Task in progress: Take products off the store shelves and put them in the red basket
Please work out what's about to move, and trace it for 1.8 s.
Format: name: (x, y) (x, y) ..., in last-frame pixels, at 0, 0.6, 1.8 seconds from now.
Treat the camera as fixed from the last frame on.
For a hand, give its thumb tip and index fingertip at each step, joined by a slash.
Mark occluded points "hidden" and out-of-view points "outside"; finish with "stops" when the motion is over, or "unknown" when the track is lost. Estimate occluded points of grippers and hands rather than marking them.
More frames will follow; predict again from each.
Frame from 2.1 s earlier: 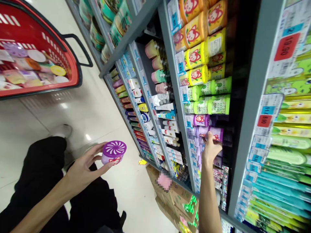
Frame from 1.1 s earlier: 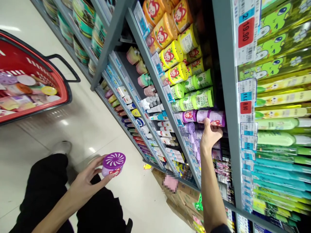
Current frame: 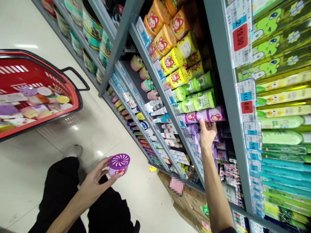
purple fox-print air freshener tub: (119, 165) (118, 165) (168, 160)
left hand: (119, 171)/(114, 159) (118, 170)/(115, 157) (168, 166)/(169, 150)
right hand: (202, 119)/(207, 118) (196, 120)/(203, 120) (167, 167)/(170, 152)

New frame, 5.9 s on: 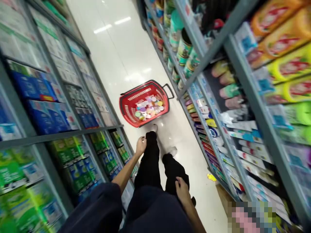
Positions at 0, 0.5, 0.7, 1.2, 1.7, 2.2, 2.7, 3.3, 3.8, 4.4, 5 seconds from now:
lavender tub with blue label and petal vents: hidden hidden hidden hidden (140, 101) (188, 126) outside outside outside outside (289, 191)
left hand: (143, 139)/(144, 137) (141, 113)/(139, 112) (143, 109)/(142, 107) (148, 99)/(149, 98) (131, 81)/(141, 87) unknown
right hand: (175, 180)/(174, 177) (164, 146)/(170, 147) (158, 139)/(167, 141) (160, 134)/(168, 134) (155, 119)/(157, 124) unknown

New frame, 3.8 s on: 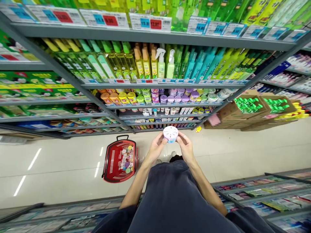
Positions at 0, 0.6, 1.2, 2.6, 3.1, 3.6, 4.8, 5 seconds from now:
lavender tub with blue label and petal vents: (171, 134) (186, 127) (181, 101) (179, 96) stops
left hand: (168, 138)/(169, 130) (185, 128)/(181, 128) (183, 105)/(178, 101) unknown
right hand: (177, 137)/(176, 131) (190, 127)/(187, 126) (183, 104)/(183, 101) (179, 157)/(180, 156) (157, 162)/(159, 158) (150, 160)/(151, 155) (148, 158)/(150, 154) (137, 160)/(140, 159)

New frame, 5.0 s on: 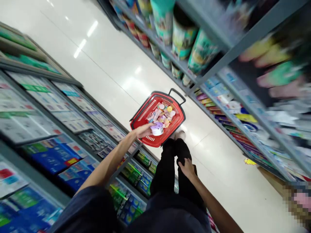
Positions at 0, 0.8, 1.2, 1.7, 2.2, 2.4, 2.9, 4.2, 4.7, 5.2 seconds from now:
lavender-lidded tub with pink rose label: (157, 129) hidden hidden hidden hidden hidden hidden outside outside outside

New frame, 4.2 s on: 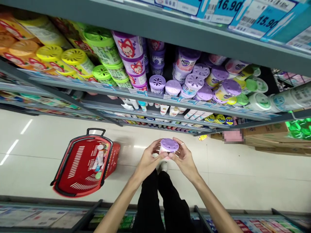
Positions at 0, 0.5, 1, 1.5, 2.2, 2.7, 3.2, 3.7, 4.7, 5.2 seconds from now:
lavender-lidded tub with pink rose label: (169, 148) (179, 140) (174, 142) (187, 150) (193, 161) (192, 156) (185, 154) (169, 162) (228, 76) (218, 96)
left hand: (168, 151)/(165, 140) (178, 145)/(175, 133) (173, 145)/(171, 136) (189, 152)/(184, 143) unknown
right hand: (168, 154)/(172, 139) (179, 148)/(183, 132) (175, 149)/(179, 135) (188, 156)/(191, 142) (195, 163)/(197, 151) (192, 161)/(192, 151) (185, 156)/(187, 148) (170, 164)/(173, 154) (224, 76)/(236, 65) unknown

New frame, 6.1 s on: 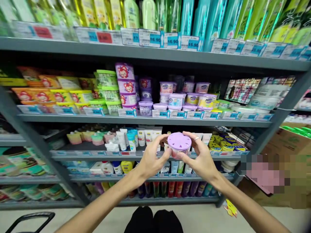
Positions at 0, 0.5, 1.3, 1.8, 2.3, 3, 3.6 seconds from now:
lavender-lidded tub with pink rose label: (179, 145) (201, 102) (203, 109) (205, 114) (199, 118) (205, 121) (209, 124)
left hand: (170, 147)/(170, 136) (131, 114)/(134, 109) (145, 107)/(147, 108) (162, 109)/(161, 108) (164, 110)/(157, 106) (165, 109)/(156, 107) (175, 102)/(176, 98)
right hand: (178, 153)/(183, 133) (197, 108)/(204, 91) (198, 118)/(206, 96) (199, 121)/(208, 101) (200, 121)/(204, 108) (205, 125)/(208, 110) (208, 129)/(213, 113)

